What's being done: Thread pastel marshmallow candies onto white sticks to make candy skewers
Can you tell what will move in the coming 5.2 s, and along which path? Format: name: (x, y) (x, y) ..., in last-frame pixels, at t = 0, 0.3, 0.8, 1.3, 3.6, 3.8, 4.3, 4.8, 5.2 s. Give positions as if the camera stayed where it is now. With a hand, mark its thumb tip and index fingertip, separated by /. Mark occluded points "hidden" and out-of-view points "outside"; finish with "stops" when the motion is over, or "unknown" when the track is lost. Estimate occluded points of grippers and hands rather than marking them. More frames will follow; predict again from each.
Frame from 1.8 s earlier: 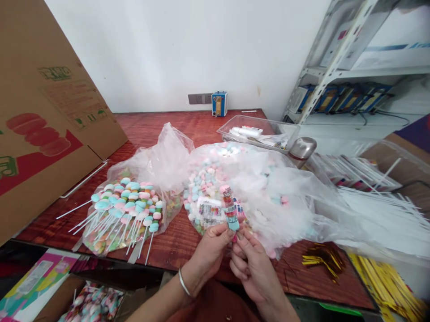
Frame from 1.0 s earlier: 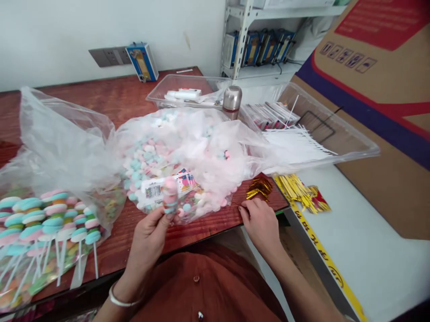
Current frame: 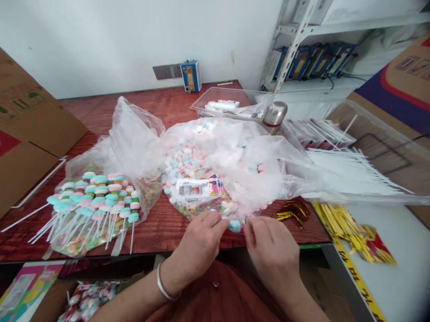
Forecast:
wrapped pastel candy skewer: (239, 224) (240, 208) (232, 186) (237, 193) hidden hidden hidden hidden hidden
gold twist tie: hidden (226, 218) (221, 207) (223, 209) hidden hidden hidden hidden hidden
printed clear candy wrapper: (200, 188) (200, 188) (200, 188) (200, 188) (200, 188) (197, 190) (201, 179) (190, 189) (184, 189)
left hand: (219, 227)/(229, 228) (218, 218)/(226, 210) (222, 204)/(221, 206) (216, 212)/(224, 203) (109, 297)/outside (156, 263)/(161, 268) (202, 184)/(209, 176) (191, 181)/(193, 191) (197, 189)/(198, 192)
right hand: (249, 223)/(247, 224) (230, 223)/(230, 234) (225, 211)/(226, 208) (225, 211)/(223, 218) (215, 186)/(213, 175) (215, 182)/(214, 179) (210, 178)/(209, 180) (207, 188)/(212, 206) (203, 191)/(210, 202)

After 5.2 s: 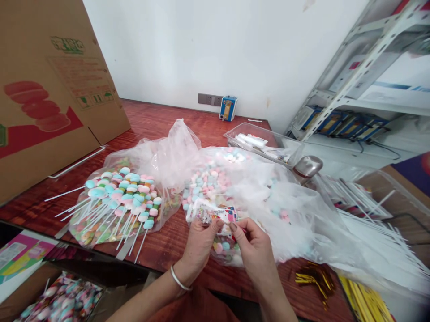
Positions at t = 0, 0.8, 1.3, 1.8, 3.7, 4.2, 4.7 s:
printed clear candy wrapper: (215, 215) (214, 215) (203, 218) (47, 272) (159, 212) (187, 214) (202, 217)
left hand: (224, 218)/(221, 220) (208, 209)/(208, 208) (193, 214)/(195, 223) (29, 266)/(40, 272) (176, 217)/(174, 222) (194, 206)/(193, 207) (205, 206)/(207, 207)
right hand: (231, 222)/(233, 235) (220, 234)/(221, 223) (220, 239)/(220, 219) (120, 221)/(115, 229) unknown

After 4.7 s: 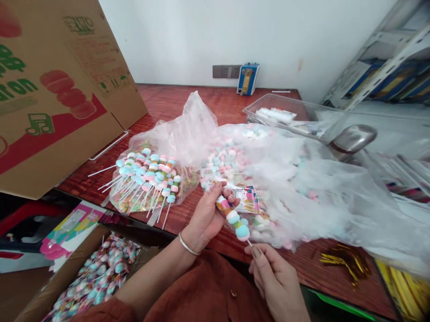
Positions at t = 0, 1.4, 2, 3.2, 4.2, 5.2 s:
printed clear candy wrapper: (220, 193) (225, 191) (233, 201) (235, 201) (243, 190) (221, 174)
pastel marshmallow skewer: (233, 217) (235, 209) (237, 211) (234, 200) (241, 184) (222, 177)
left hand: (223, 183)/(225, 184) (223, 178)/(234, 183) (235, 182)/(238, 181) (233, 180)/(236, 182) (249, 196)/(251, 197) (235, 203)/(228, 199)
right hand: (253, 247)/(243, 254) (250, 234)/(242, 234) (252, 229)/(248, 226) (247, 226)/(242, 228) (251, 218)/(243, 221) (288, 251)/(281, 251)

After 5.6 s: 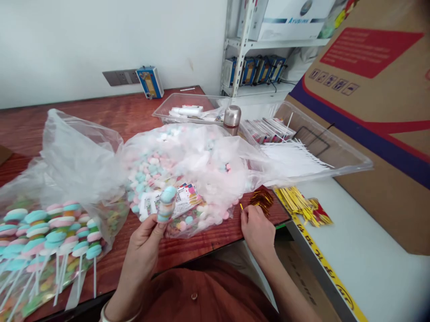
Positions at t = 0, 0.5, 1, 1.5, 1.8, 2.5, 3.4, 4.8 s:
printed clear candy wrapper: (167, 203) (182, 210) (180, 210) (204, 214) (210, 210) (203, 202) (198, 195) (158, 234)
pastel marshmallow skewer: (166, 205) (180, 211) (178, 211) (204, 215) (209, 211) (202, 203) (198, 196) (158, 234)
gold twist tie: (242, 207) (248, 205) hidden hidden hidden (192, 212) (188, 210) hidden
left hand: (166, 220)/(168, 219) (162, 221)/(169, 222) (161, 223)/(167, 223) (197, 230)/(203, 225) (193, 227)/(199, 215) (184, 219)/(193, 210) (186, 217)/(191, 209) (131, 264)/(188, 231)
right hand: (245, 209)/(244, 214) (248, 205)/(247, 203) (245, 207)/(245, 211) (210, 212)/(209, 220) (202, 218)/(204, 227) (199, 221)/(195, 219) (194, 216)/(191, 220) unknown

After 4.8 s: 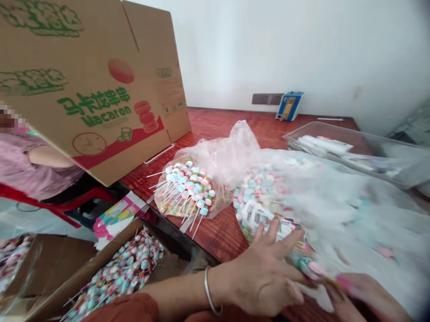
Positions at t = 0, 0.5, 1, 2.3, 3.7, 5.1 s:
printed clear candy wrapper: (310, 267) (198, 243) hidden hidden hidden hidden
pastel marshmallow skewer: (310, 267) (198, 243) hidden hidden hidden hidden
printed clear candy wrapper: (270, 224) (270, 224) (270, 224) (273, 219) (273, 225) (255, 220)
left hand: (307, 280)/(335, 294) (207, 257)/(208, 251) (197, 267)/(195, 271) (289, 221)/(281, 223) (262, 210)/(259, 215) (249, 212)/(244, 219)

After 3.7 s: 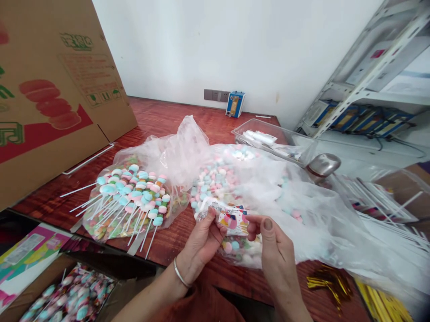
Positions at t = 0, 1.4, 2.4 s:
printed clear candy wrapper: (226, 218) (210, 219) (110, 240)
left hand: (216, 206)/(214, 210) (204, 213)/(201, 219) (103, 230)/(104, 231)
right hand: (261, 219)/(246, 222) (224, 240)/(218, 227) (157, 218)/(151, 219)

